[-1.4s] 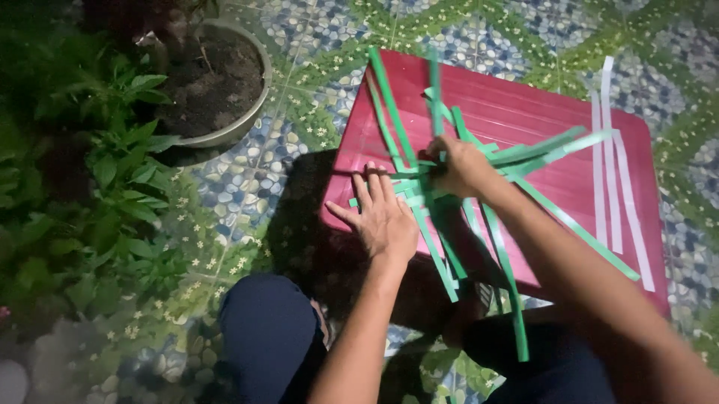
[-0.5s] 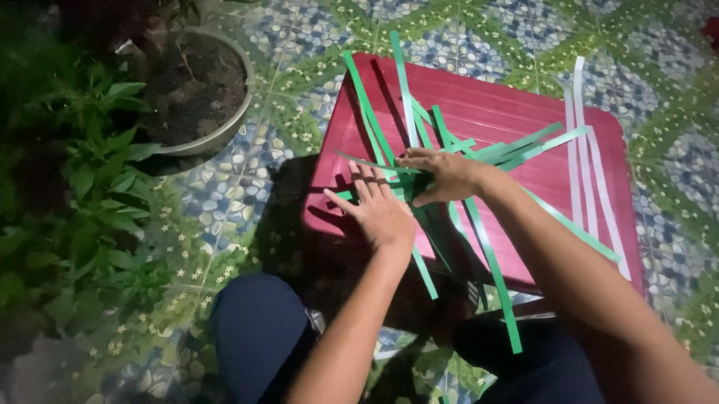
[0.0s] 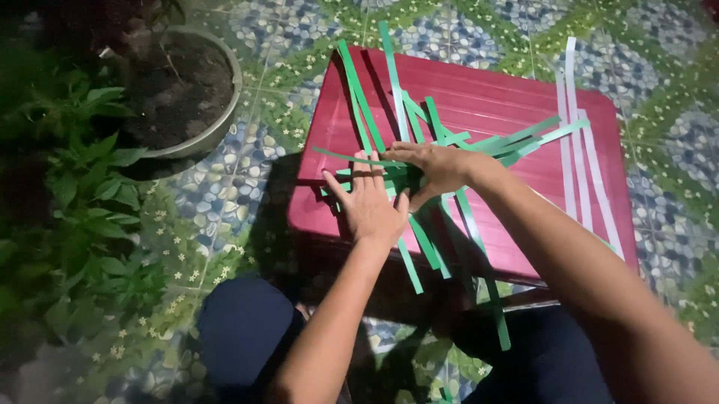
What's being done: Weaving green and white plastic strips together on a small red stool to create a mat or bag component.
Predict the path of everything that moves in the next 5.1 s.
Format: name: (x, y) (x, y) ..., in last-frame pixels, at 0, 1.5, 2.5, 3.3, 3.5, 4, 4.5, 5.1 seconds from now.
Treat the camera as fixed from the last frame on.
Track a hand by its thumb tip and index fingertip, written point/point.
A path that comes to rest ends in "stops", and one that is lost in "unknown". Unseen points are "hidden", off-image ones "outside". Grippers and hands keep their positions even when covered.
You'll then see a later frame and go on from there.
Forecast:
long green plastic strip: (438, 160) (460, 144) (443, 152) (451, 148) (475, 135) (474, 137) (467, 137) (458, 145)
left hand: (406, 190)/(376, 157) (417, 182)/(385, 148) (419, 178)/(388, 146) (425, 178)/(390, 143) (423, 178)/(389, 146) (425, 178)/(394, 143) (421, 177)/(392, 144) (424, 179)/(398, 150)
right hand: (413, 213)/(385, 155) (432, 203)/(403, 151) (421, 207)/(399, 152) (430, 207)/(407, 134) (442, 193)/(420, 131) (441, 196)/(418, 143) (431, 200)/(408, 145) (426, 197)/(404, 133)

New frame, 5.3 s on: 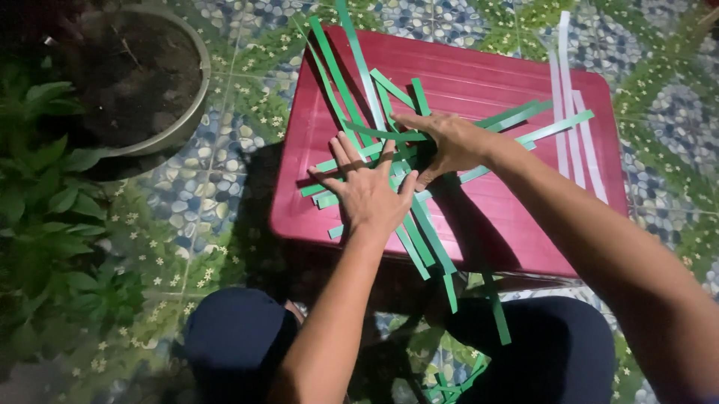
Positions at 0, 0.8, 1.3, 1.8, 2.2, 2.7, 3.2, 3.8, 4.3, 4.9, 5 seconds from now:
long green plastic strip: (449, 134) (492, 123) (482, 116) (474, 124) (476, 122) (475, 121) (465, 124) (460, 127) (449, 130) (448, 135) (450, 139)
left hand: (415, 172)/(392, 140) (410, 172)/(392, 144) (410, 174)/(391, 141) (410, 172)/(390, 141) (411, 172)/(390, 141) (419, 177)/(389, 142) (431, 180)/(391, 139) (430, 181)/(381, 141) (417, 185)/(379, 152) (413, 173)/(378, 153) (407, 171)/(377, 150)
right hand: (419, 191)/(394, 119) (450, 171)/(428, 125) (455, 174)/(427, 130) (445, 177)/(412, 133) (446, 177)/(414, 132) (443, 180)/(414, 131) (432, 188)/(408, 134) (416, 176)/(404, 132) (419, 172)/(397, 133) (417, 173)/(398, 138) (426, 188)/(398, 139)

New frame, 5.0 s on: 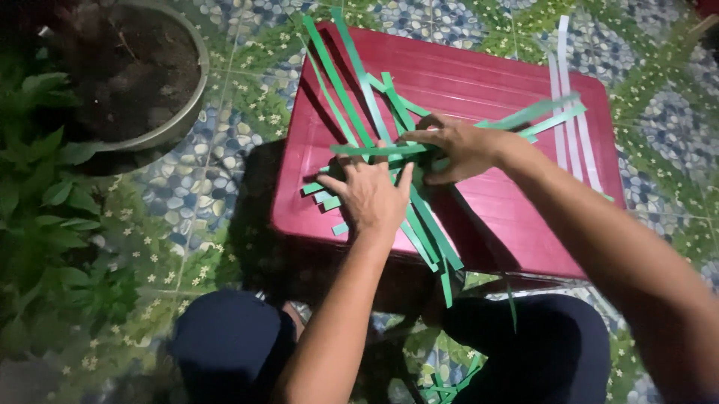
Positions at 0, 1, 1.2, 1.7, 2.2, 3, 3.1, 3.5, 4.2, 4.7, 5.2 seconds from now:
long green plastic strip: (458, 137) (464, 138) (463, 139) (464, 140) (469, 141) (468, 137) (465, 138) (461, 139) (496, 130) (487, 136) (477, 137)
left hand: (414, 168)/(384, 147) (388, 172)/(389, 165) (388, 173)/(388, 167) (405, 165)/(389, 161) (452, 191)/(410, 140) (450, 200)/(406, 141) (451, 208)/(404, 138) (450, 209)/(407, 140) (453, 205)/(402, 139) stops
right hand: (433, 185)/(406, 136) (444, 194)/(413, 140) (444, 195)/(414, 143) (444, 194)/(413, 143) (439, 190)/(417, 139) (441, 196)/(414, 128) (441, 197)/(414, 128) (444, 198)/(409, 130) (465, 184)/(430, 127) (460, 194)/(432, 136) (454, 195)/(424, 128)

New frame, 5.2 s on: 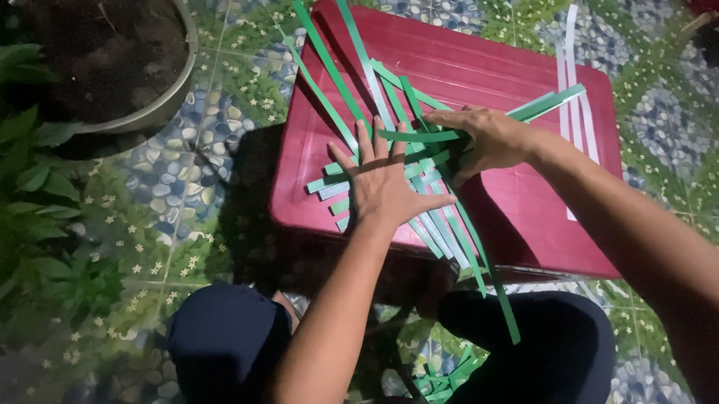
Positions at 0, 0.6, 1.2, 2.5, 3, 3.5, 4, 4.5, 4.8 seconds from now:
long green plastic strip: (481, 128) (464, 131) (488, 125) (532, 127) (541, 124) (555, 132) (510, 175) (510, 191) (515, 194)
green plastic strip: (492, 135) (492, 135) (492, 135) (492, 135) (507, 113) (514, 118) (513, 154) (504, 164) (507, 165)
left hand: (456, 199)/(402, 125) (454, 198)/(411, 130) (457, 196)/(410, 131) (467, 194)/(419, 125) stops
right hand: (456, 189)/(425, 118) (447, 190)/(412, 111) (454, 185)/(434, 119) (525, 136)/(533, 107) (520, 132)/(524, 117) (528, 155)/(526, 143) (493, 191)/(490, 182) (477, 210)/(481, 202) (478, 214)/(483, 206)

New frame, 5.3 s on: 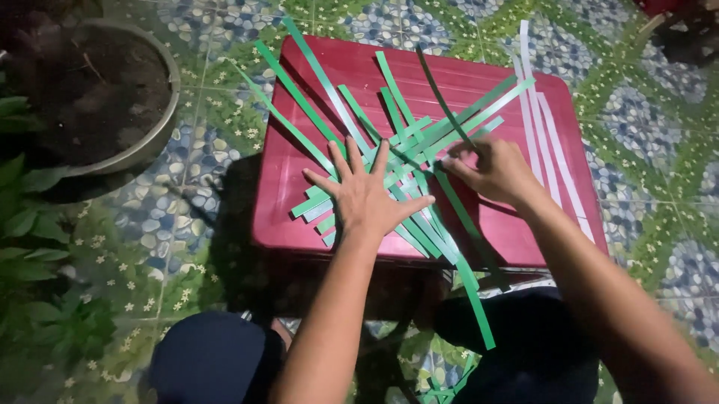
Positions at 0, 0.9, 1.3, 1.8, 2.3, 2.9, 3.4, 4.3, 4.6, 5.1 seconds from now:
long green plastic strip: (476, 151) (425, 174) (420, 142) (422, 142) (423, 144) (422, 149) (433, 169) (422, 152) (426, 151) (430, 142)
green plastic strip: (438, 173) (424, 166) (417, 168) (418, 166) (419, 167) (428, 166) (429, 164) (407, 171) (408, 172) (416, 170)
left hand: (433, 200)/(384, 143) (387, 206)/(381, 142) (378, 199)/(380, 138) (376, 197)/(378, 140) (376, 197)/(378, 142) (378, 206)/(379, 146) (384, 202)/(380, 139) (386, 198)/(376, 140) (373, 195)/(376, 140) (386, 194)/(375, 140)
right hand: (445, 166)/(446, 162) (390, 163)/(388, 160) (397, 163)/(404, 156) (395, 162)/(403, 157) (393, 165)/(402, 157) (393, 166)/(405, 155) (396, 164)/(418, 151) (389, 163)/(412, 147) (393, 167)/(417, 140) (389, 165)/(417, 137)

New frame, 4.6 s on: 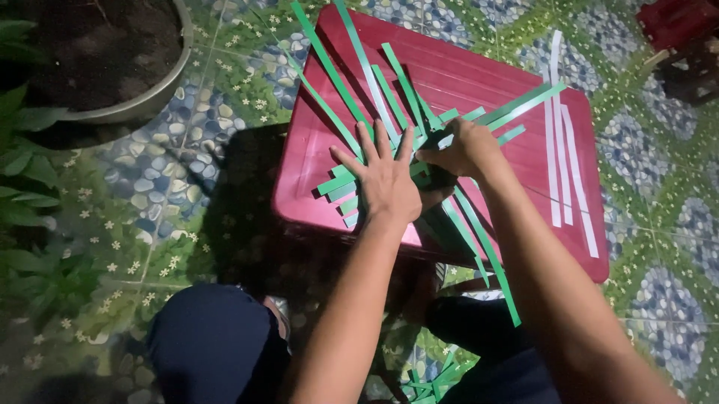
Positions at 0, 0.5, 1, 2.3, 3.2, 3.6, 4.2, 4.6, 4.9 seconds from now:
long green plastic strip: (454, 146) (460, 138) (458, 136) (560, 183) (575, 177) (579, 168) (550, 179) (547, 194) (549, 194)
green plastic strip: (444, 164) (453, 163) (447, 161) (474, 157) stops
left hand: (401, 182)/(412, 127) (416, 183)/(411, 127) (419, 183)/(411, 128) (459, 188)/(413, 124) stops
right hand: (418, 158)/(444, 134) (415, 155)/(445, 131) (419, 157)/(440, 133) (553, 174)/(541, 162) (571, 166)/(553, 155) (556, 148)/(553, 143) (554, 165)/(535, 161) (550, 180)/(545, 151) (550, 177)/(544, 155)

